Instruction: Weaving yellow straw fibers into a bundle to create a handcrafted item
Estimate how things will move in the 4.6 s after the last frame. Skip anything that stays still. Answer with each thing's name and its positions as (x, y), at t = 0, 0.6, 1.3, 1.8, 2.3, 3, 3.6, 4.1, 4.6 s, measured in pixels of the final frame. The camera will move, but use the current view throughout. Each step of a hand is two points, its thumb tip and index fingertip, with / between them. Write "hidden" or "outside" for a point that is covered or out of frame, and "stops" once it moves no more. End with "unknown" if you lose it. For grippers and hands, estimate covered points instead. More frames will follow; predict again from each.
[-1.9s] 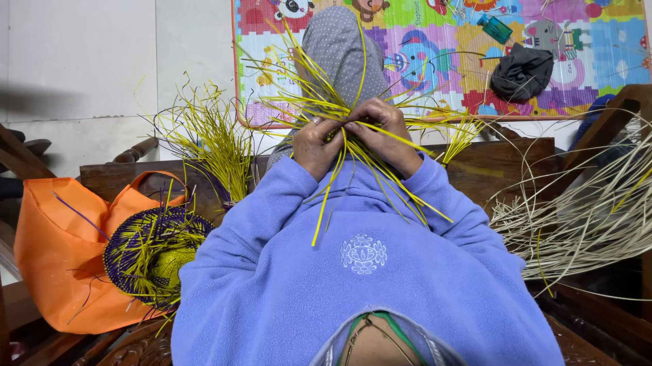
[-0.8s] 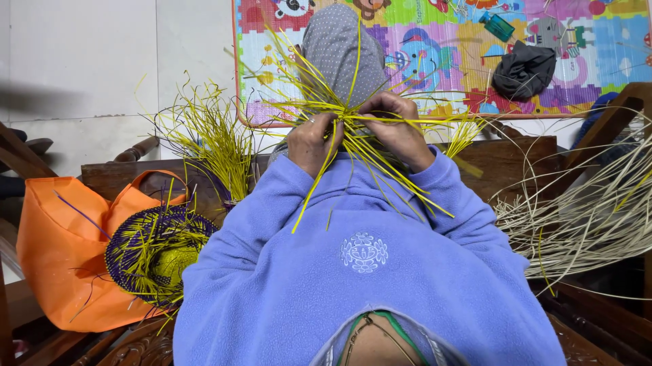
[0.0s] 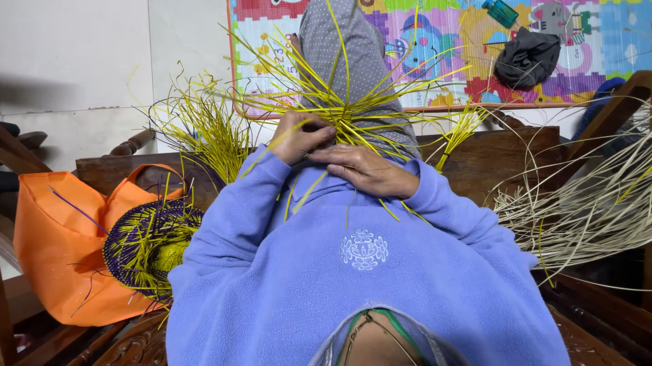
right hand: (327, 166)/(305, 157) (345, 126)/(348, 115) (337, 129)/(334, 122) (337, 117)/(331, 119) (339, 122)/(334, 120) (343, 122)/(337, 121) (336, 117)/(332, 116) (340, 125)/(340, 120) (338, 125)/(340, 119)

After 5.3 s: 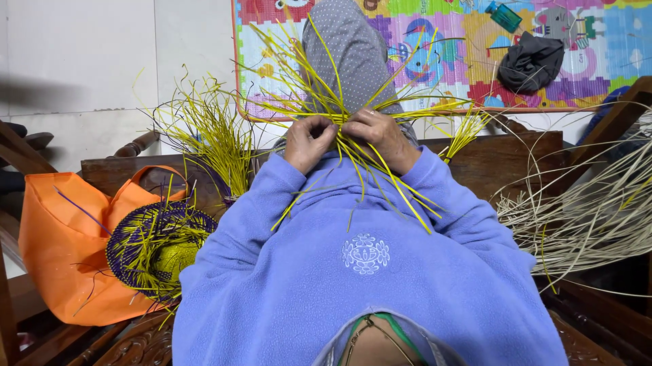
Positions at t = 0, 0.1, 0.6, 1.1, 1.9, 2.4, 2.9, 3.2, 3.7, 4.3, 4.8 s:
right hand: (344, 138)/(342, 133) (346, 137)/(341, 134) (338, 117)/(335, 118) (352, 148)/(357, 139) (342, 127)/(335, 112) (334, 155)/(316, 154) (342, 133)/(336, 126) (340, 132)/(336, 122) (331, 127)/(327, 121) (335, 139)/(332, 138) (326, 117)/(323, 119)

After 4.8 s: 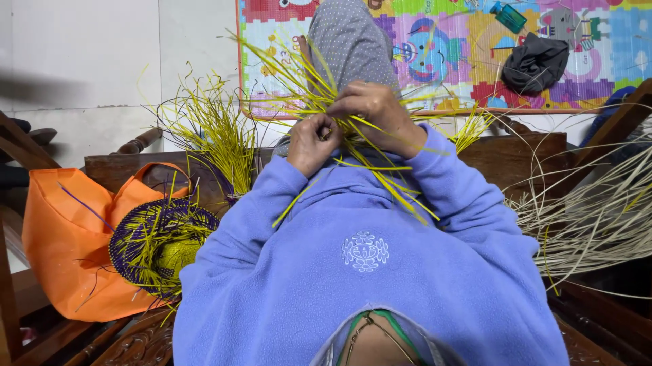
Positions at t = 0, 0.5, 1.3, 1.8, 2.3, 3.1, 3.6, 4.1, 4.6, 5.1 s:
partly woven yellow straw piece: (337, 117) (338, 116) (342, 119) (346, 121) (347, 123) (348, 122) (343, 101) (331, 93) (309, 49) (323, 16)
left hand: (338, 132)/(334, 130) (337, 126)/(339, 122) (344, 134)/(336, 135) (336, 122)/(336, 132) (340, 120)/(330, 138) (343, 107)/(330, 125) (332, 104)/(327, 107) (218, 70)/(219, 74) (295, 93)/(200, 28) (323, 36)/outside
right hand: (332, 116)/(329, 118) (341, 126)/(337, 118) (333, 101)/(328, 107) (354, 140)/(354, 138) (357, 105)/(365, 115) (343, 127)/(356, 45) (375, 118)/(357, 74) (378, 109)/(377, 104) (365, 71)/(358, 68) (339, 76)/(326, 100)

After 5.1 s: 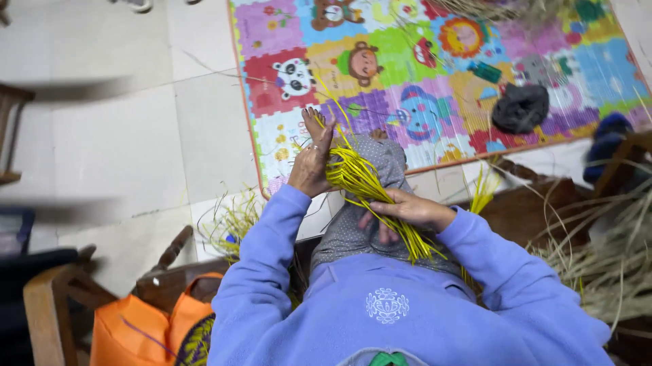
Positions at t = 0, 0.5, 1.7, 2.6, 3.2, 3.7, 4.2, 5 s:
partly woven yellow straw piece: (354, 173) (403, 247) (401, 262) stops
small tied bundle of yellow straw: (477, 205) (477, 205) (639, 188) outside outside outside (544, 322) (544, 322)
single yellow straw strand: hidden hidden hidden hidden (449, 218) (426, 216) (395, 213) (405, 247)
left hand: (349, 171)/(330, 124) (365, 202)/(370, 200) (330, 246)/(318, 197) (388, 227)/(394, 213) (395, 227)/(398, 227) (335, 211)/(335, 211) (334, 250)/(339, 254) (371, 269)/(367, 254)
right hand: (370, 206)/(361, 223) (455, 278)/(449, 268) (578, 183)/(580, 196) outside outside outside (499, 268)/(508, 269) (431, 241)/(428, 237)

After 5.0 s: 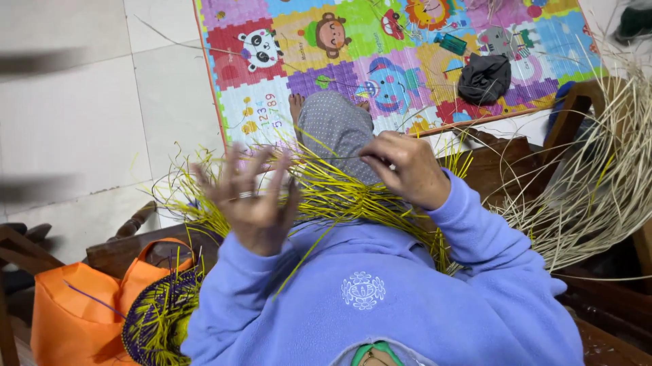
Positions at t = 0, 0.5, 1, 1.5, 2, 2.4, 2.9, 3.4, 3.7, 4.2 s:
single yellow straw strand: (331, 157) (338, 175) (324, 169) (331, 172) (343, 184) (330, 195) (372, 181) (358, 194) (408, 192) (519, 176)
left hand: (292, 173)/(286, 154) (335, 178)/(335, 178) (265, 150)/(264, 151) (269, 178)/(278, 176) (343, 203)/(346, 201) (297, 183)/(291, 180) (99, 188)/(101, 183) (354, 200)/(356, 191) (341, 187)/(341, 183) (236, 152)/(241, 153)
right hand: (362, 157)/(360, 154) (340, 179)/(341, 175) (359, 179)/(357, 179) (355, 175)/(354, 174) (353, 196)/(352, 204) (358, 211)/(353, 216) (396, 192)/(398, 195) (360, 197)/(361, 191) (369, 198)/(371, 197) (482, 172)/(493, 171)

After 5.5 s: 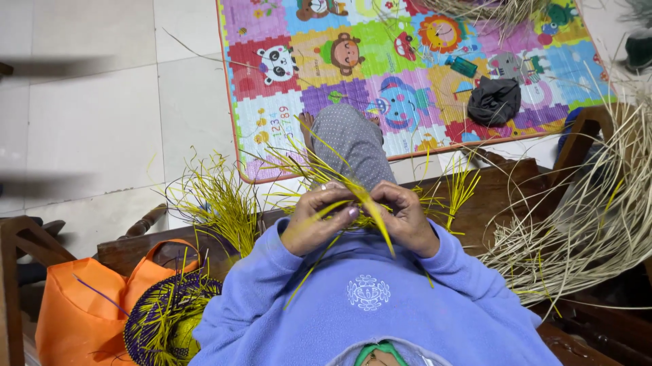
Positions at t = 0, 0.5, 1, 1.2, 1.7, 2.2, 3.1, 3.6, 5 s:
partly woven yellow straw piece: (357, 208) (357, 208) (357, 208) (357, 208) (357, 208) (357, 208) (363, 206) (368, 182) (344, 175)
single yellow straw strand: (362, 198) (356, 193) (359, 187) (365, 191) (393, 181) (383, 184) (399, 199) (421, 163) (432, 136)
left hand: (360, 209)/(360, 195) (324, 168)/(328, 172) (311, 161)/(315, 160) (312, 160)/(316, 160) (311, 172)/(319, 168) (293, 199)/(302, 196) (364, 218)/(355, 208) (368, 199)/(369, 192) (341, 186)/(339, 185)
right hand: (365, 206)/(366, 209) (388, 226)/(391, 225) (407, 210)/(416, 214) (420, 221)/(426, 224) (467, 194)/(474, 190) (473, 166)/(476, 162) (373, 207)/(372, 205) (376, 198)/(375, 196) (352, 183)/(353, 181)

